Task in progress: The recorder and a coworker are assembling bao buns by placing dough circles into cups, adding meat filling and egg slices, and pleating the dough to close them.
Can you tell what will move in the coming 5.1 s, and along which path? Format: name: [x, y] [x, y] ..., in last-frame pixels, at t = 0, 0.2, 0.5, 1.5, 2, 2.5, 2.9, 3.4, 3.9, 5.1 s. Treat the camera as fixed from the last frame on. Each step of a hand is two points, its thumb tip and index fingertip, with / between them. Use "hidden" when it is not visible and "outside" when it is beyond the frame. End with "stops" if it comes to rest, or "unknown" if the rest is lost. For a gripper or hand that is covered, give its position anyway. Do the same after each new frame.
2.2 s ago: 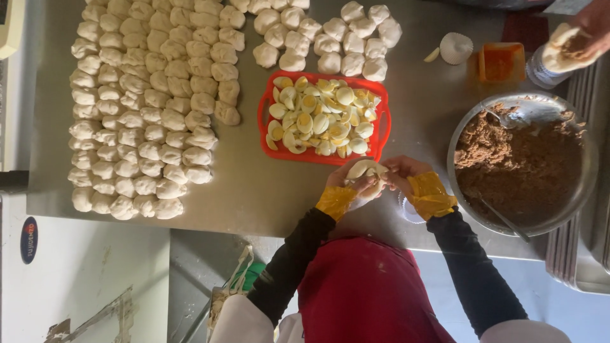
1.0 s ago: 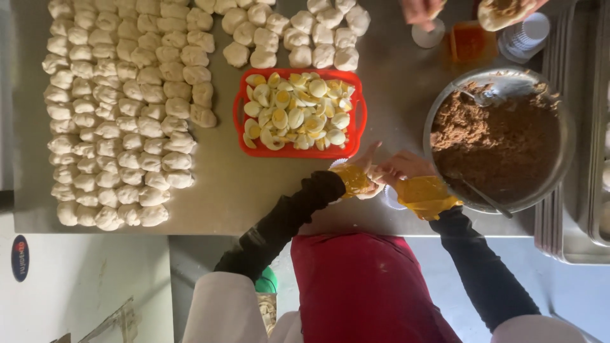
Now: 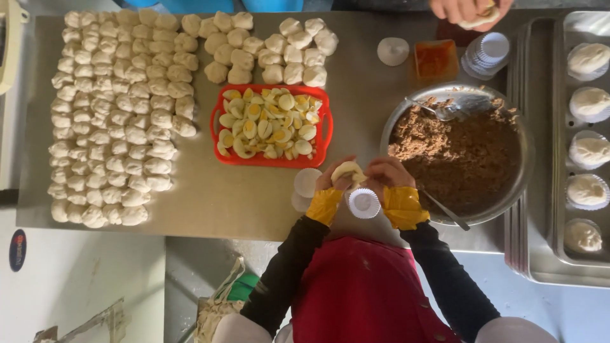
filled bao bun: [348, 175] [344, 172] [329, 175] [301, 171] [309, 166] [299, 172] [298, 171] [304, 174] [310, 186] [360, 196]
white paper cup: [364, 203] [364, 203] [364, 203] [364, 203] [364, 203] [364, 203] [364, 203] [364, 203] [364, 203] [355, 195]
left hand: [349, 177]/[351, 159] [344, 178]/[346, 156] [322, 170]/[325, 155] [291, 158]/[310, 161] [281, 152]/[301, 155] [279, 154]/[301, 158] [287, 151]/[307, 157] [280, 157]/[314, 163] [306, 154]/[328, 173] [275, 179]/[292, 178]
right hand: [363, 183]/[367, 172] [356, 180]/[361, 156] [340, 178]/[342, 168] [314, 177]/[312, 168] [322, 178]/[328, 164] [313, 181]/[315, 172] [312, 179]/[308, 173] [315, 179]/[314, 171] [308, 182]/[307, 174] [356, 209]/[360, 192]

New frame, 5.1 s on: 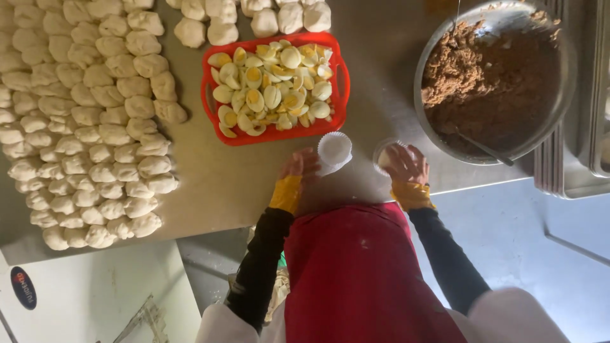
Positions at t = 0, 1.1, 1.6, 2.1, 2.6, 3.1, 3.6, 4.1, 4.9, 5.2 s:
filled bao bun: [391, 156] [400, 140] [446, 143] [545, 147] outside hidden hidden hidden hidden hidden
white paper cup: [386, 156] [404, 150] [487, 150] outside outside hidden hidden hidden hidden hidden
piece of bao dough: [162, 183] [162, 183] [162, 183] [162, 183] [162, 183] [162, 183] [162, 183] [135, 174] [275, 145] [296, 143]
left hand: [294, 157]/[309, 151] [370, 148]/[381, 130] [422, 142]/[431, 123] [528, 143]/[519, 126] [499, 139]/[480, 119] [362, 240]/[343, 215] [342, 197]/[338, 183] [160, 166]/[146, 157] [281, 135]/[271, 109] [303, 135]/[307, 126]
right hand: [387, 170]/[390, 152] [399, 146]/[414, 125] [449, 163]/[465, 138] [556, 163]/[567, 121] outside [586, 41]/[600, 22] [349, 180]/[335, 168] [322, 166]/[309, 150] [296, 142]/[298, 101] [308, 136]/[302, 110]

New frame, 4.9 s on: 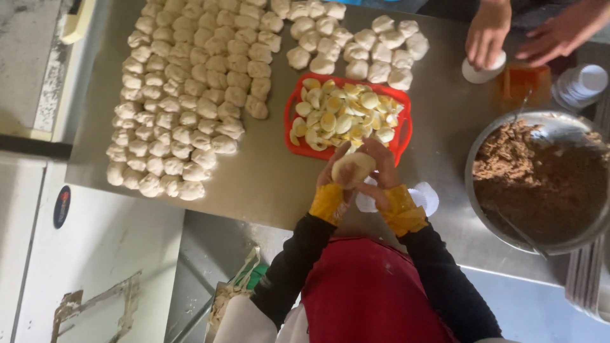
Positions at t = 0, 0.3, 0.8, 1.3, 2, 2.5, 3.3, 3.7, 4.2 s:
piece of bao dough: [353, 169] [365, 174] [380, 191] [388, 200] [400, 181] [392, 188] [394, 191] [384, 183] [391, 189]
left hand: [349, 165]/[346, 143] [363, 172]/[366, 166] [395, 205]/[396, 187] [393, 214]/[394, 191] [384, 185]/[401, 165] [389, 204]/[398, 184] [379, 196]/[389, 185] [379, 184]/[384, 174] [382, 190]/[389, 183]
right hand: [357, 175]/[371, 144] [369, 174]/[371, 152] [373, 153]/[375, 140] [377, 162]/[381, 151] [462, 142]/[452, 130] [404, 141]/[414, 124] [399, 186]/[407, 180] [442, 158]/[446, 157] [435, 146]/[427, 146]

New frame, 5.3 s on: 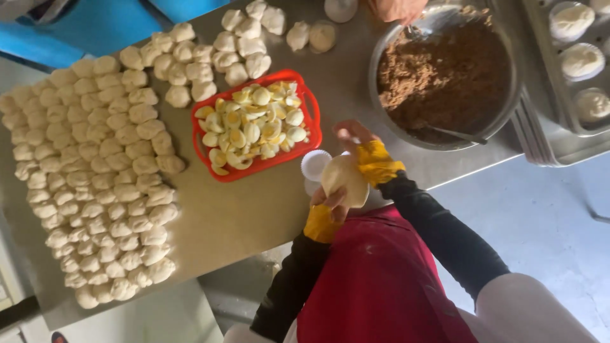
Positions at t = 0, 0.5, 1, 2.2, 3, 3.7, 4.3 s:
piece of bao dough: [344, 181] [360, 170] [368, 165] [391, 142] [408, 103] [403, 108] [369, 136]
metal spoon: [453, 133] [455, 126] [455, 126] [445, 130] [443, 113] [449, 107] [435, 129]
left hand: [340, 192]/[342, 178] [357, 175]/[352, 163] [375, 167]/[367, 155] [394, 148]/[391, 136] [398, 99]/[398, 92] [410, 109]/[397, 97] [373, 135]/[366, 130]
right hand: [344, 131]/[345, 127] [452, 134]/[453, 131] [462, 134]/[457, 124] [469, 132]/[460, 129] [462, 126]/[458, 116] [470, 120]/[469, 111] [446, 138]/[441, 127]

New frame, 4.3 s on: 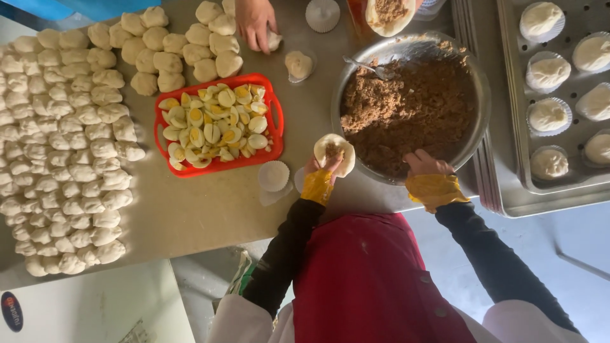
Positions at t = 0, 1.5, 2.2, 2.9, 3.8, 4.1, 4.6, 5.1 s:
piece of bao dough: [335, 155] [363, 151] [326, 179] [262, 202] [243, 215] [232, 214] [226, 213] [230, 202]
metal spoon: [402, 160] [402, 155] [407, 167] [419, 174] stops
left hand: [338, 156]/[334, 148] [365, 148]/[365, 135] [323, 177]/[325, 162] [261, 195]/[269, 179] [233, 215]/[236, 197] [230, 214]/[229, 200] [223, 212]/[221, 197] [227, 201]/[228, 188]
right hand: [410, 173]/[407, 160] [430, 176]/[422, 163] [418, 180]/[415, 171] [284, 197]/[256, 196] [262, 209]/[262, 197] [254, 163]/[257, 154] [259, 145]/[259, 136] [270, 147]/[272, 141]

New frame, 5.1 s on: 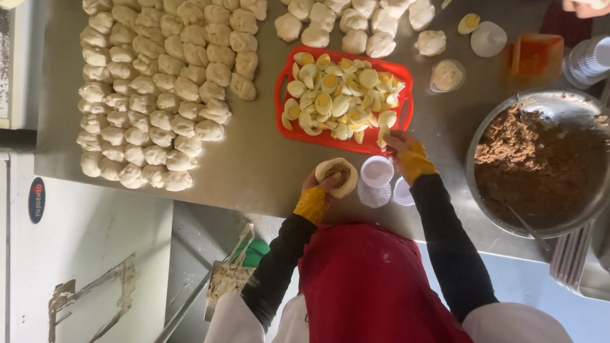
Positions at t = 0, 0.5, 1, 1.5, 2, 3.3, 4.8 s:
piece of bao dough: [335, 177] [362, 169] [363, 169] [364, 169] [365, 167] [372, 175] [379, 154]
boiled egg slice: [383, 137] [377, 152] [368, 163] [367, 165] [366, 162] hidden [378, 152]
left hand: [337, 175]/[337, 162] [357, 163]/[363, 153] [363, 164]/[367, 152] [362, 163]/[367, 152] [366, 170]/[368, 154] [377, 180]/[378, 162] [373, 156]/[373, 141]
right hand: [387, 138]/[385, 132] [381, 158]/[383, 145] [375, 169]/[373, 157] [377, 173]/[377, 164] [378, 184]/[377, 173] [387, 174]/[390, 164] [395, 167]/[400, 158]

